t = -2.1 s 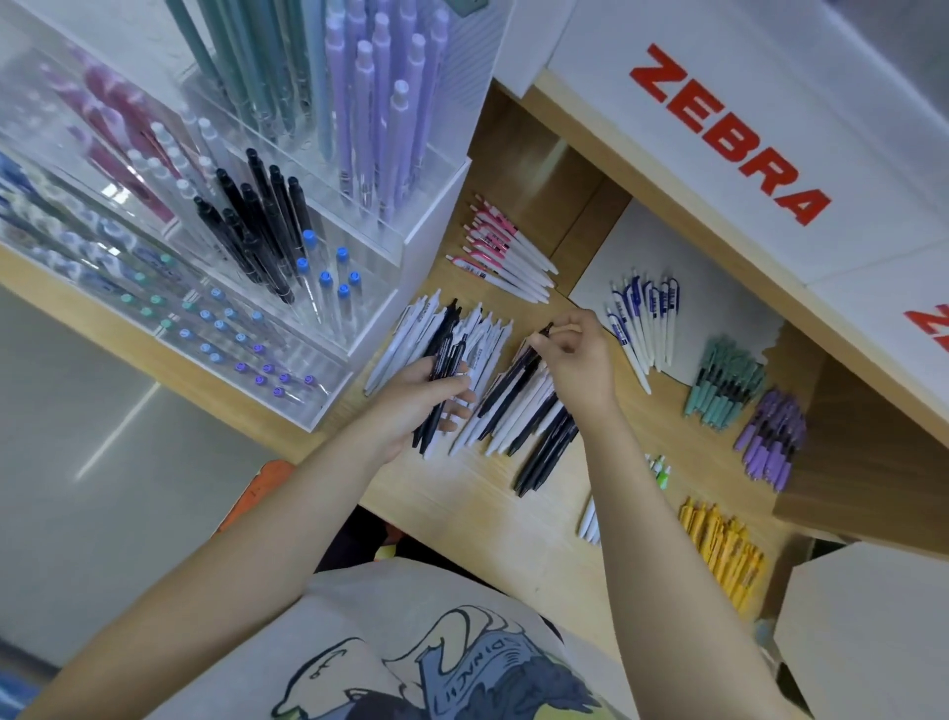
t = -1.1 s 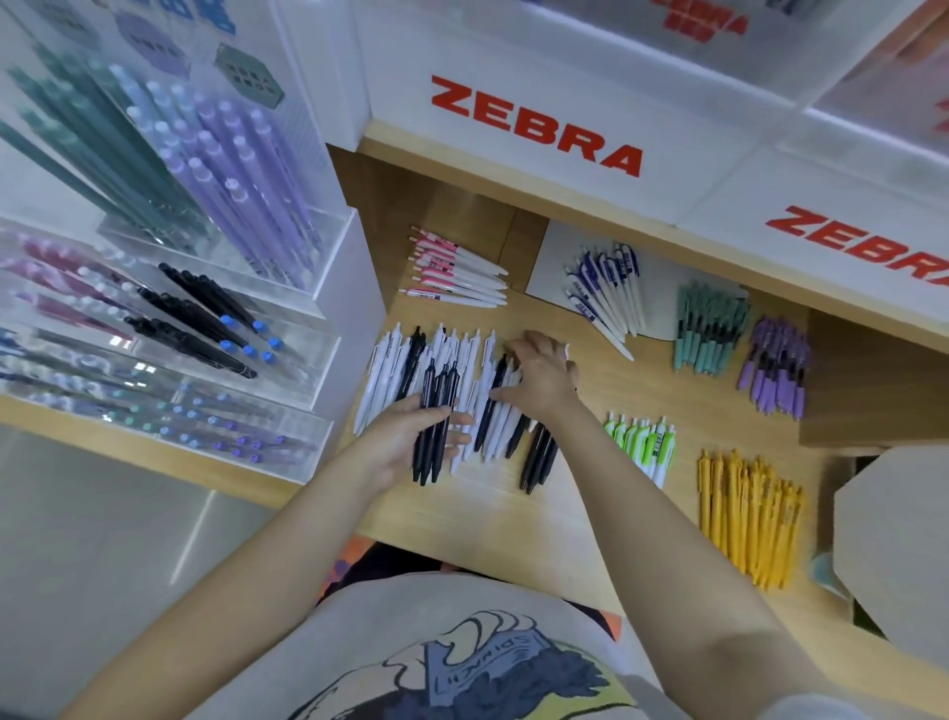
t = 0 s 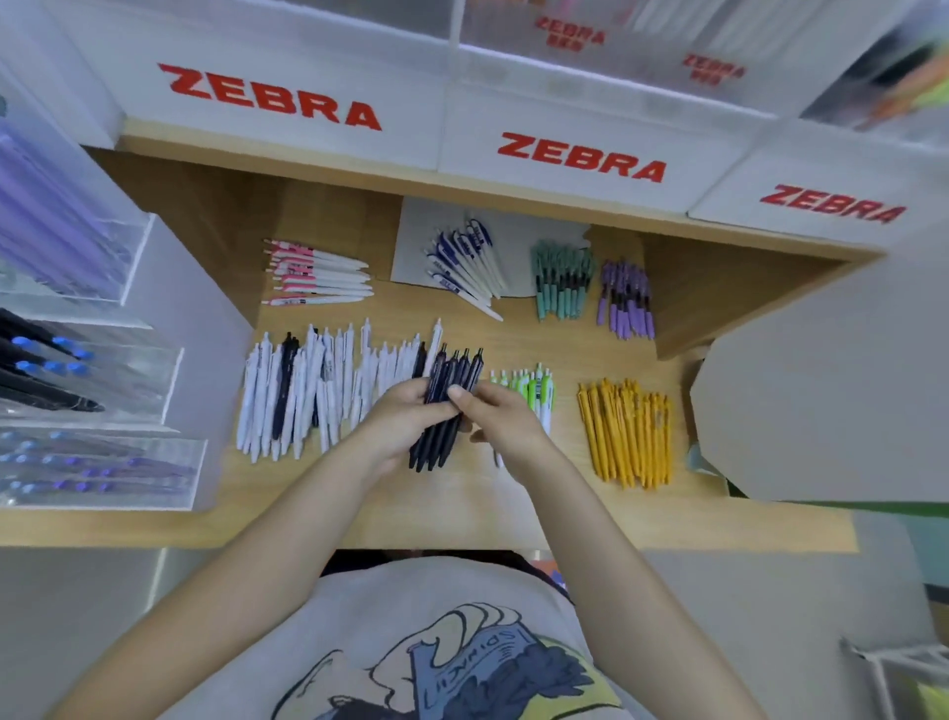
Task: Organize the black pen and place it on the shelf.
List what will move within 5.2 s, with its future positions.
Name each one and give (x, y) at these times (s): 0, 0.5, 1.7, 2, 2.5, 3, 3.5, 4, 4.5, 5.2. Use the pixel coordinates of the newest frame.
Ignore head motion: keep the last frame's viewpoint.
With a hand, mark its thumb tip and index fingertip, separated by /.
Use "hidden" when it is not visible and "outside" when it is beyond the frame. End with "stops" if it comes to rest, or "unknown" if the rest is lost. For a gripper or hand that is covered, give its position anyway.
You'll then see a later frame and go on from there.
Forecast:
bunch of black pens: (445, 410) (491, 421) (443, 409) (441, 411) (436, 413) (442, 421) stops
black pen: (418, 362) (418, 362) (418, 362) (418, 362) (418, 362) (386, 389) (447, 388) hidden hidden hidden
white pen: (433, 347) (433, 347) (433, 347) (433, 347) (433, 347) (433, 347) (433, 347) (412, 363) (398, 371) hidden
left hand: (460, 404)/(465, 392) (509, 424)/(490, 419) (405, 426)/(406, 378) (400, 433)/(398, 387) (390, 425)/(382, 379) (386, 422)/(379, 376) (387, 419)/(378, 372) (376, 422)/(367, 379) (322, 421)/(303, 378) (314, 421)/(297, 386)
right hand: (452, 388)/(449, 399) (493, 398)/(488, 412) (435, 382)/(446, 388) (436, 395)/(464, 377) (424, 384)/(445, 352) (390, 389)/(400, 346) (454, 364)/(460, 357) (413, 338)/(421, 321) (390, 330)/(397, 315) (302, 369)/(311, 322)

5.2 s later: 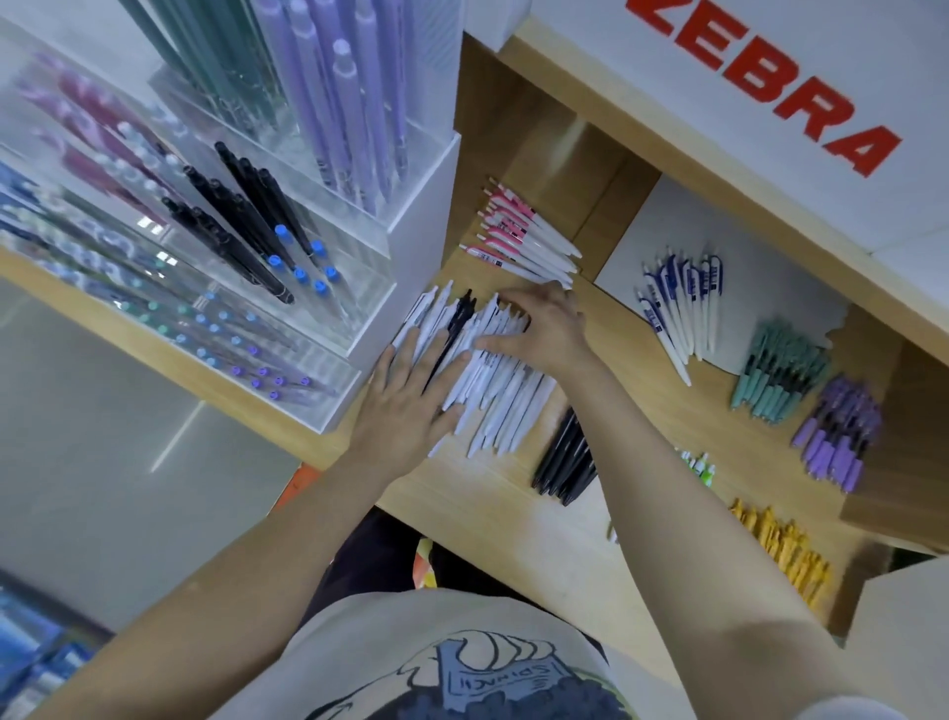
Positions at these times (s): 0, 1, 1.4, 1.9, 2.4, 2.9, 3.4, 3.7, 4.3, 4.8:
black pen: hidden (490, 340) (502, 338) (432, 360) (414, 382) (423, 397) (403, 400) (402, 397) (429, 392) (396, 392)
black pen: hidden hidden (455, 327) (455, 327) (444, 347) (440, 370) (413, 398) (413, 396) (438, 392) (405, 389)
black pen: hidden hidden hidden hidden hidden hidden (456, 331) (449, 342) (457, 364) (418, 383)
left hand: (458, 399)/(456, 352) (467, 397)/(475, 351) (477, 378)/(466, 340) (426, 387)/(427, 396) (411, 398)/(411, 389) (445, 387)/(454, 391) (420, 387)/(427, 394) (418, 386)/(428, 394) (452, 378)/(467, 383) (418, 381)/(429, 381)
right hand: (473, 342)/(499, 292) (497, 325)/(511, 320) (539, 299)/(542, 293) (482, 319)/(486, 299) (474, 309)/(480, 301) (466, 332)/(465, 328) (432, 342)/(475, 302) (464, 315)/(477, 307) (468, 314)/(475, 307) (436, 349)/(469, 282)

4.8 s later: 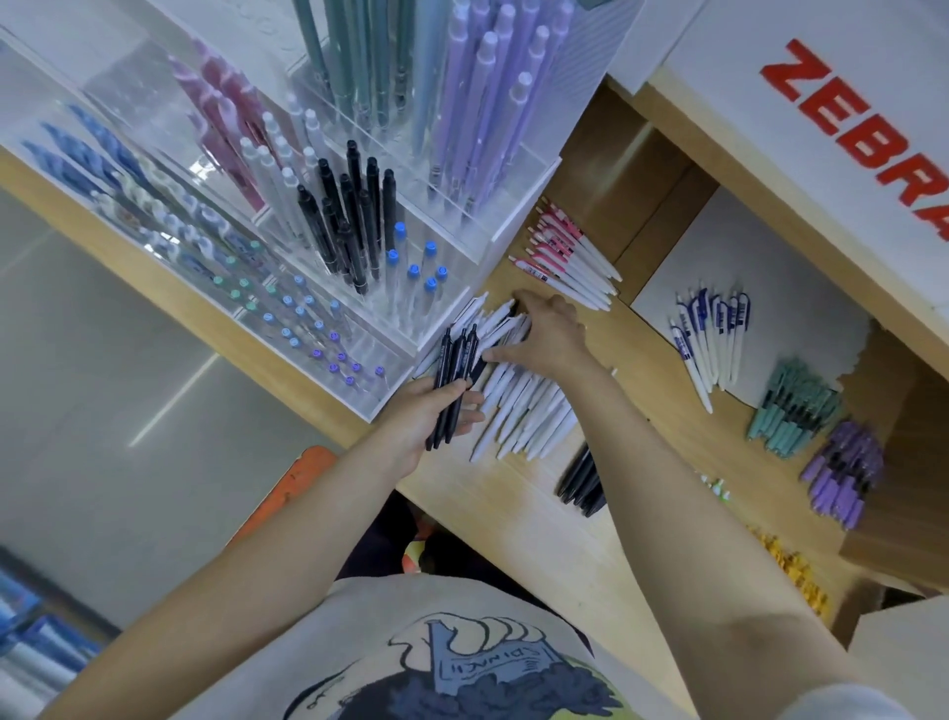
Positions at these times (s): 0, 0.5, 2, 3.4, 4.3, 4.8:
bunch of black pens: (586, 475) (586, 475) (605, 463) (635, 483) (626, 472) (626, 472)
bunch of white pens: (512, 386) (512, 386) (512, 386) (512, 386) (504, 360) (512, 365)
left hand: (463, 382)/(471, 383) (465, 379)/(474, 382) (600, 450)/(587, 419) (607, 454)/(594, 415) (498, 423)/(498, 367) (515, 392)/(522, 339)
right hand: (481, 354)/(515, 293) (488, 338)/(524, 308) (629, 481)/(642, 477) (653, 481)/(664, 477) (517, 377)/(563, 344) (532, 372)/(565, 362)

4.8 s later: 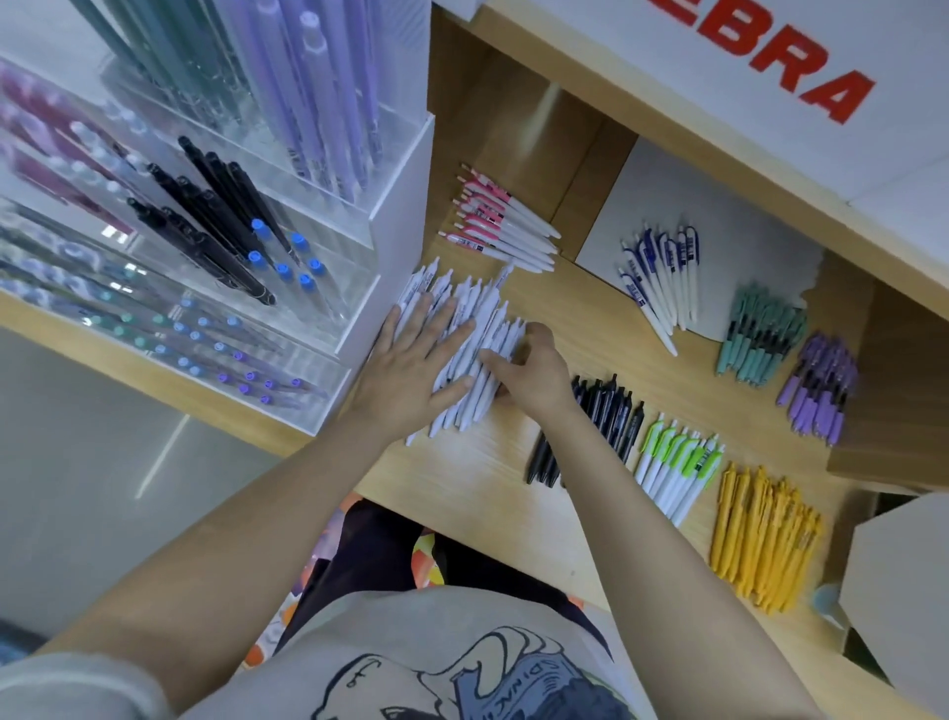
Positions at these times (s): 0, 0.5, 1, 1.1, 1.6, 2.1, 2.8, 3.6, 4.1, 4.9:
left hand: (467, 374)/(465, 317) (456, 400)/(446, 336) (467, 418)/(469, 353) (456, 417)/(455, 353) (455, 421)/(453, 354) (462, 411)/(458, 347) (458, 432)/(452, 353) (459, 423)/(454, 350) (462, 419)/(451, 350) (463, 409)/(465, 348)
right hand: (482, 350)/(517, 333) (507, 362)/(538, 342) (494, 370)/(544, 353) (496, 373)/(541, 357) (462, 361)/(493, 337) (498, 334)/(532, 308) (458, 348)/(502, 265) (462, 306)/(477, 267) (439, 304)/(448, 284) (476, 349)/(514, 326)

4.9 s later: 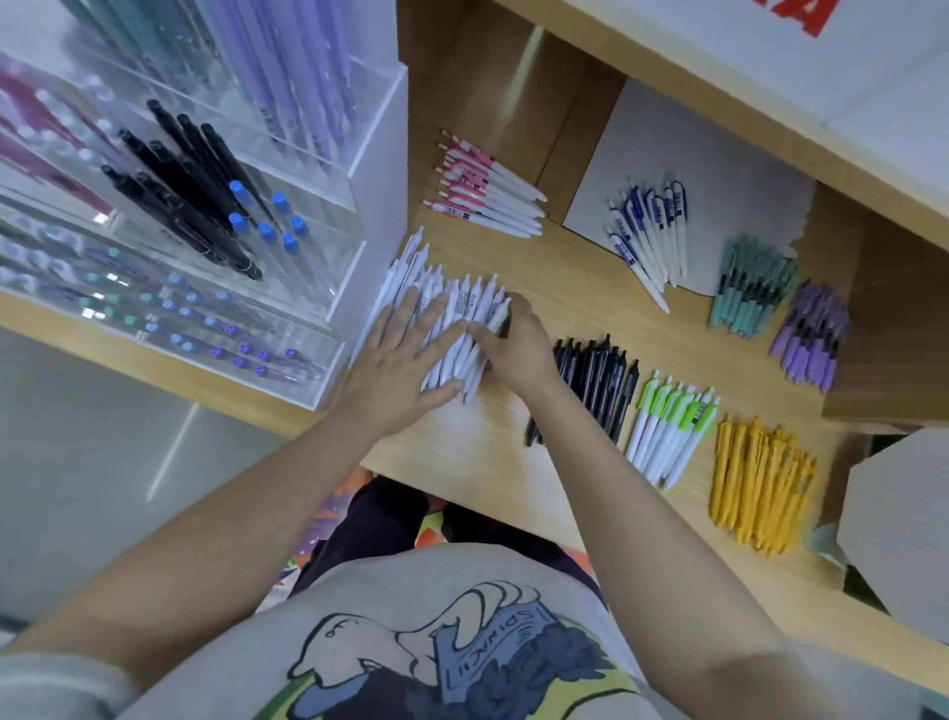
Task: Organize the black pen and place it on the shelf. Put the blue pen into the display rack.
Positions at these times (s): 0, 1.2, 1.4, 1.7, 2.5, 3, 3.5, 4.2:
bunch of blue and white pens: (648, 235) (648, 235) (648, 235) (648, 235) (648, 235) (651, 228) (624, 241) (622, 268)
left hand: (459, 377)/(456, 317) (576, 383)/(540, 343) (569, 382)/(530, 340) (583, 376)/(543, 341) (678, 404)/(653, 372) (609, 325)/(572, 280) (603, 328)/(567, 282) (607, 294)/(606, 282)
right hand: (468, 317)/(504, 292) (611, 400)/(626, 410) (597, 391)/(615, 385) (628, 396)/(641, 387) (710, 427)/(723, 421) (643, 255)/(710, 219) (612, 270)/(654, 221) (617, 300)/(628, 281)

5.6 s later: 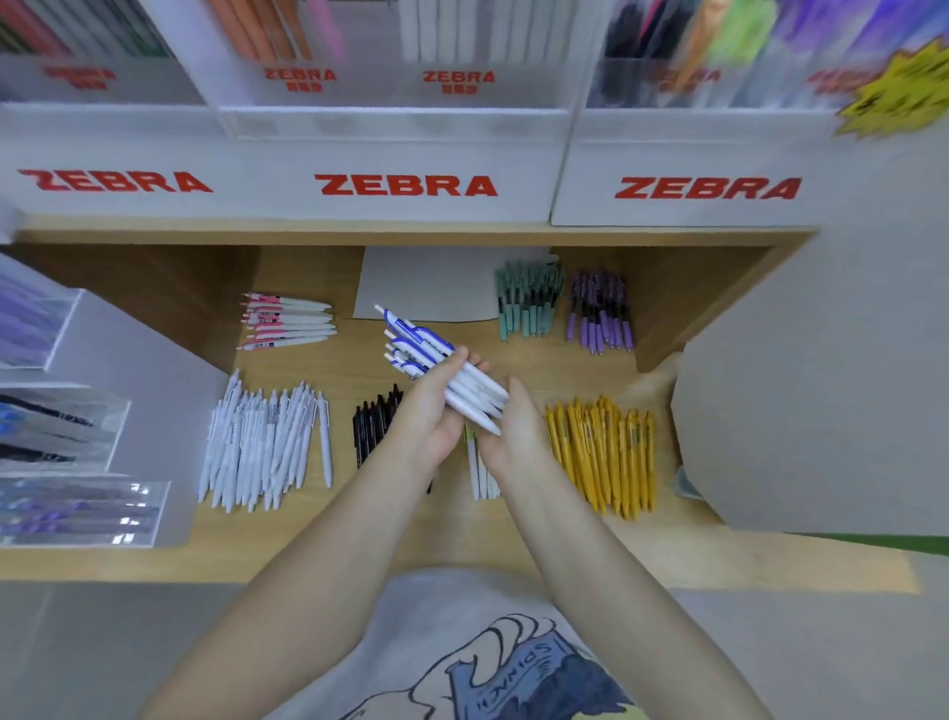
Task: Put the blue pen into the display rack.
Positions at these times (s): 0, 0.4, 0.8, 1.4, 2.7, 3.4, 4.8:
bunch of blue and white pens: (445, 371) (455, 407) (415, 446) outside outside outside outside
left hand: (468, 352)/(474, 355) (487, 426)/(482, 414) (456, 463)/(453, 447) outside outside outside outside
right hand: (500, 373)/(475, 372) (511, 335)/(493, 337) (432, 345)/(404, 373) outside outside outside outside

